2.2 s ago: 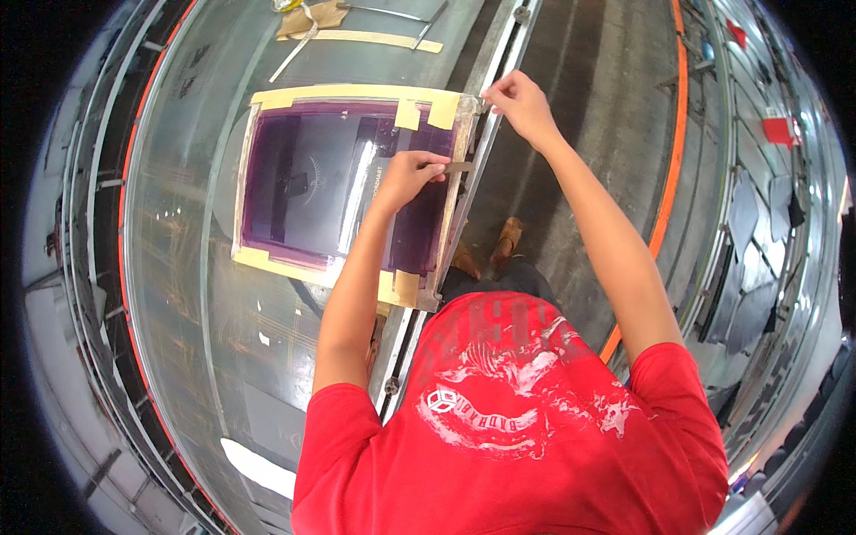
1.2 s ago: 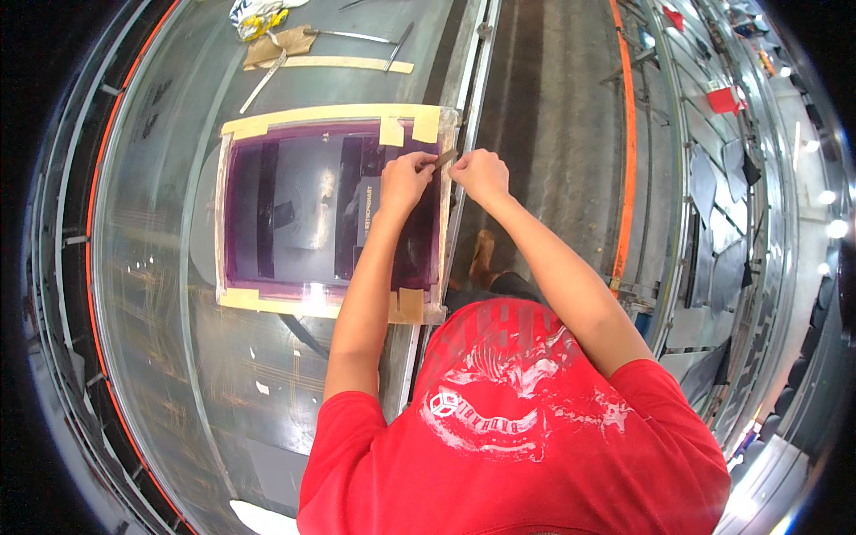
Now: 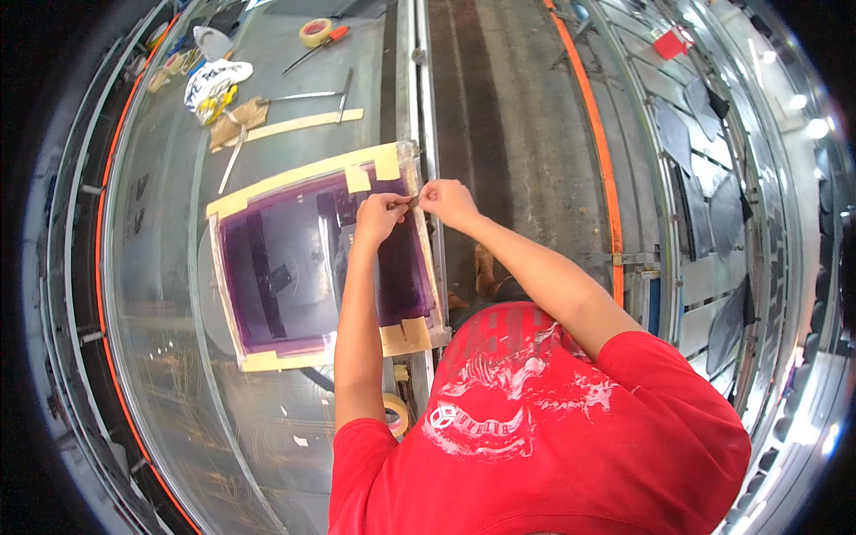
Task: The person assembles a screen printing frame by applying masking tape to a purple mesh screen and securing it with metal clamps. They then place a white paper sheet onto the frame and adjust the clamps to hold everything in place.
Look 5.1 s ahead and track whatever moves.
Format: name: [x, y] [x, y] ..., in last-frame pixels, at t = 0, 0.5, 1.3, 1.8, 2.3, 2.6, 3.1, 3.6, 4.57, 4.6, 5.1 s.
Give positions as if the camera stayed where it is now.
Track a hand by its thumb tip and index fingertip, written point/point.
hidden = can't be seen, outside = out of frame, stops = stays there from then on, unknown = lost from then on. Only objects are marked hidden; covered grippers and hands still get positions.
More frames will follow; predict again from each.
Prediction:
small metal cutter blade: [412, 202] [418, 200] [401, 278] [422, 323] [409, 362] [439, 367] [438, 341] [439, 334] [440, 330] [440, 329] [450, 337]
left hand: [406, 205]/[408, 198] [400, 208]/[401, 200] [391, 297]/[389, 284] [423, 335]/[421, 333] [412, 372]/[408, 369] [439, 380]/[435, 377] [447, 355]/[441, 352] [447, 350]/[442, 346] [447, 343]/[442, 340] stops
right hand: [420, 202]/[425, 200] [433, 186]/[437, 185] [567, 260]/[564, 245] [511, 291]/[507, 279] [522, 267]/[518, 259] [482, 306]/[479, 302] [456, 334]/[451, 330] [453, 335]/[450, 330] [453, 332]/[451, 328] [452, 332]/[451, 329] [448, 334]/[445, 333]

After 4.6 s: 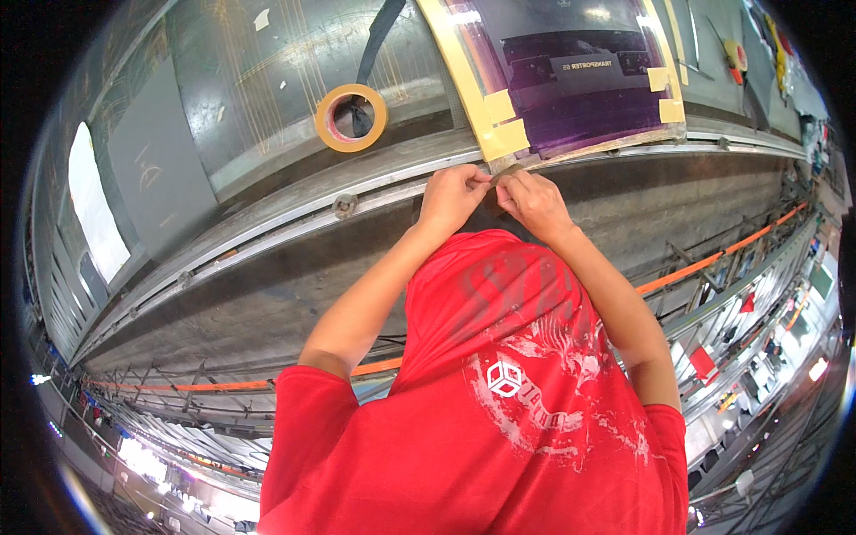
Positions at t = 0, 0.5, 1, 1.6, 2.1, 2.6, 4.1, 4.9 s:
small metal cutter blade: [500, 175] [490, 188] [594, 179] hidden hidden hidden hidden hidden
yellow masking tape roll: [350, 118] [350, 118] [350, 118] [350, 118] [350, 118] [350, 118] [420, 205] [475, 283]
left hand: [484, 187]/[482, 179] [483, 193]/[480, 186] [576, 182]/[575, 174] [674, 121]/[674, 120] [670, 117]/[670, 114] [674, 125]/[675, 119] [452, 242]/[428, 204] [496, 317]/[481, 303]
right hand: [502, 191]/[509, 189] [506, 188]/[510, 185] [566, 286]/[579, 285] [545, 293]/[540, 289] [576, 277]/[566, 272] [598, 268]/[586, 261] [556, 285]/[547, 252] [512, 292]/[515, 283]

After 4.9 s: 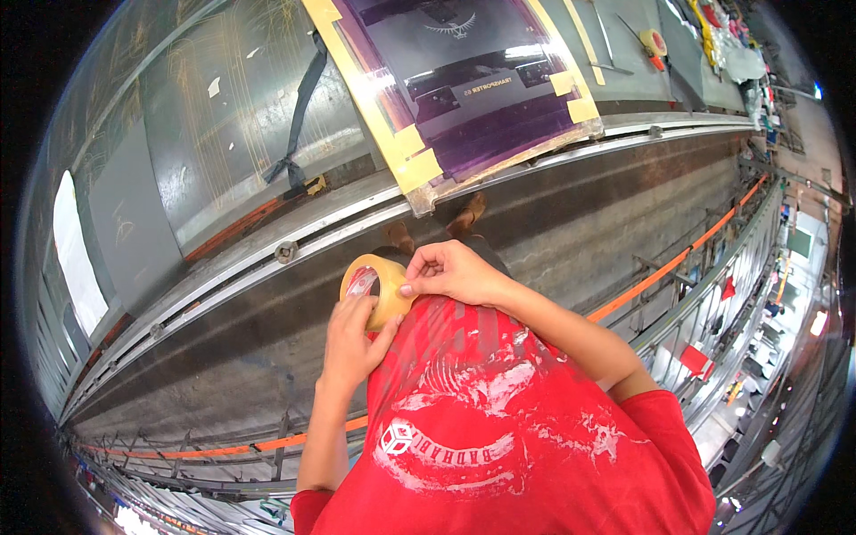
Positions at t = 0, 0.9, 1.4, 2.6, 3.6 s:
yellow masking tape roll: [374, 290] [422, 238] [356, 246] [330, 214] [559, 71]
long strip of yellow masking tape: hidden [504, 208] [510, 170] [482, 147] [699, 230]
left hand: [395, 319]/[378, 306] [450, 236]/[426, 238] [394, 230]/[376, 241] [356, 199]/[336, 204] [571, 78]/[566, 62]
right hand: [406, 290]/[411, 282] [558, 181]/[558, 182] [591, 134]/[589, 136] [589, 109]/[587, 113] [756, 307]/[757, 305]

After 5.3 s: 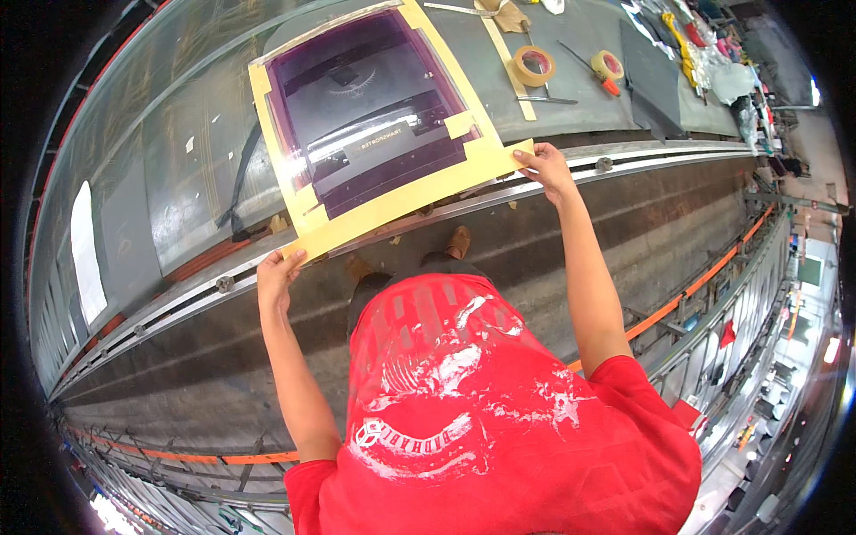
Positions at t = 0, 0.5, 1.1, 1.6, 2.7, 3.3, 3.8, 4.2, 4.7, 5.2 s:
purple mesh screen printing frame: [370, 116] [370, 116] [370, 116] [370, 116] [370, 116] [370, 116] [365, 107] [369, 101] [379, 80] [381, 66]
long strip of yellow masking tape: [408, 198] [408, 193] [409, 197] [406, 200] [408, 200] [405, 203] [402, 200] [403, 193] [416, 164] [423, 142]
left hand: [302, 252]/[296, 246] [304, 244]/[287, 236] [307, 247]/[299, 245] [310, 246]/[303, 246] [316, 252]/[304, 259] [319, 247]/[307, 243] [308, 246]/[316, 240] [305, 246]/[313, 241] [280, 222]/[306, 218] [283, 198]/[309, 200]
right hand: [515, 150]/[525, 150] [508, 154]/[519, 149] [509, 157]/[520, 151] [513, 154]/[523, 150] [502, 165]/[517, 160] [498, 167]/[510, 154] [502, 165]/[495, 166] [498, 164]/[488, 159] [521, 124]/[504, 125] [537, 110]/[520, 108]

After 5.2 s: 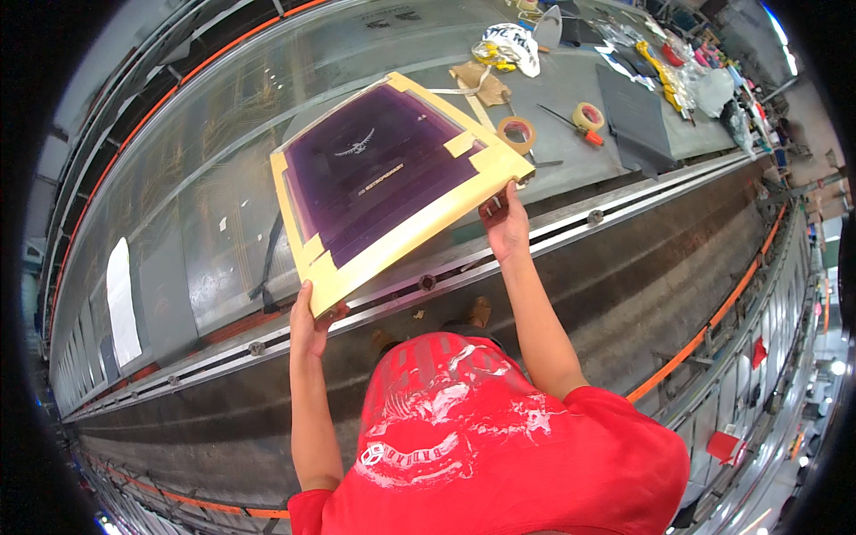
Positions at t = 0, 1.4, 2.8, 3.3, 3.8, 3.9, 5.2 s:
purple mesh screen printing frame: [377, 163] [381, 187] [379, 191] [379, 188] [387, 182] [388, 184] [366, 192]
long strip of yellow masking tape: [417, 229] [422, 265] [420, 265] [420, 266] [436, 251] [438, 251] [400, 280]
left hand: [304, 281]/[326, 283] [333, 284]/[351, 283] [354, 290]/[355, 290] [344, 288]/[360, 286] [377, 280]/[384, 279] [378, 281]/[386, 281] [311, 288]/[333, 298]
right hand: [515, 184]/[501, 184] [398, 306]/[408, 257] [370, 292]/[366, 252] [385, 299]/[383, 267] [387, 287]/[390, 284] [388, 289]/[390, 286] [391, 278]/[372, 251]

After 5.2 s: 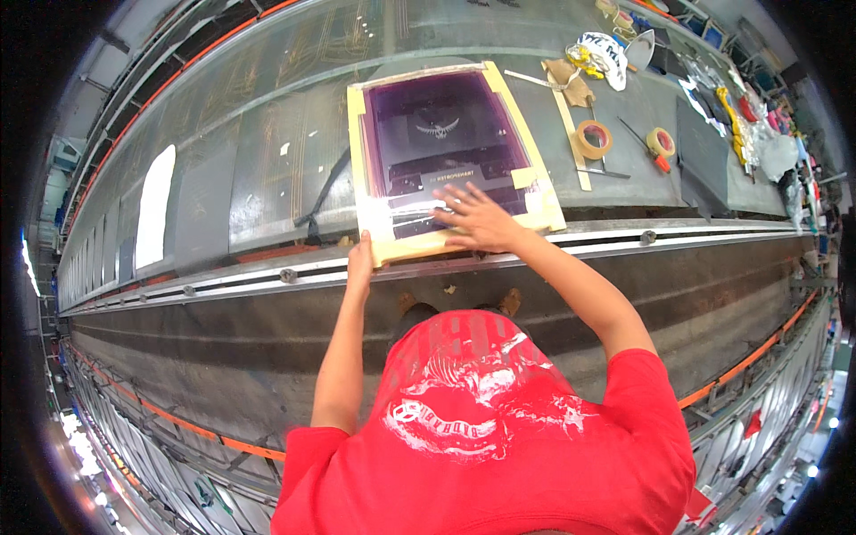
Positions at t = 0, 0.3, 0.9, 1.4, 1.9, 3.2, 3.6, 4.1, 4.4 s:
left hand: [364, 230]/[381, 246] [367, 231]/[374, 249] [368, 230]/[375, 255] [375, 234]/[360, 247] [429, 262]/[427, 222] [450, 254]/[429, 207] [454, 254]/[443, 210] [388, 249]/[352, 224] [399, 258]/[375, 237]
right hand: [449, 239]/[436, 208] [431, 256]/[413, 225] [491, 244]/[476, 207] [457, 256]/[441, 216] [457, 253]/[439, 221] [493, 248]/[486, 200] [492, 246]/[479, 210] [545, 216]/[566, 189] [538, 219]/[544, 213]

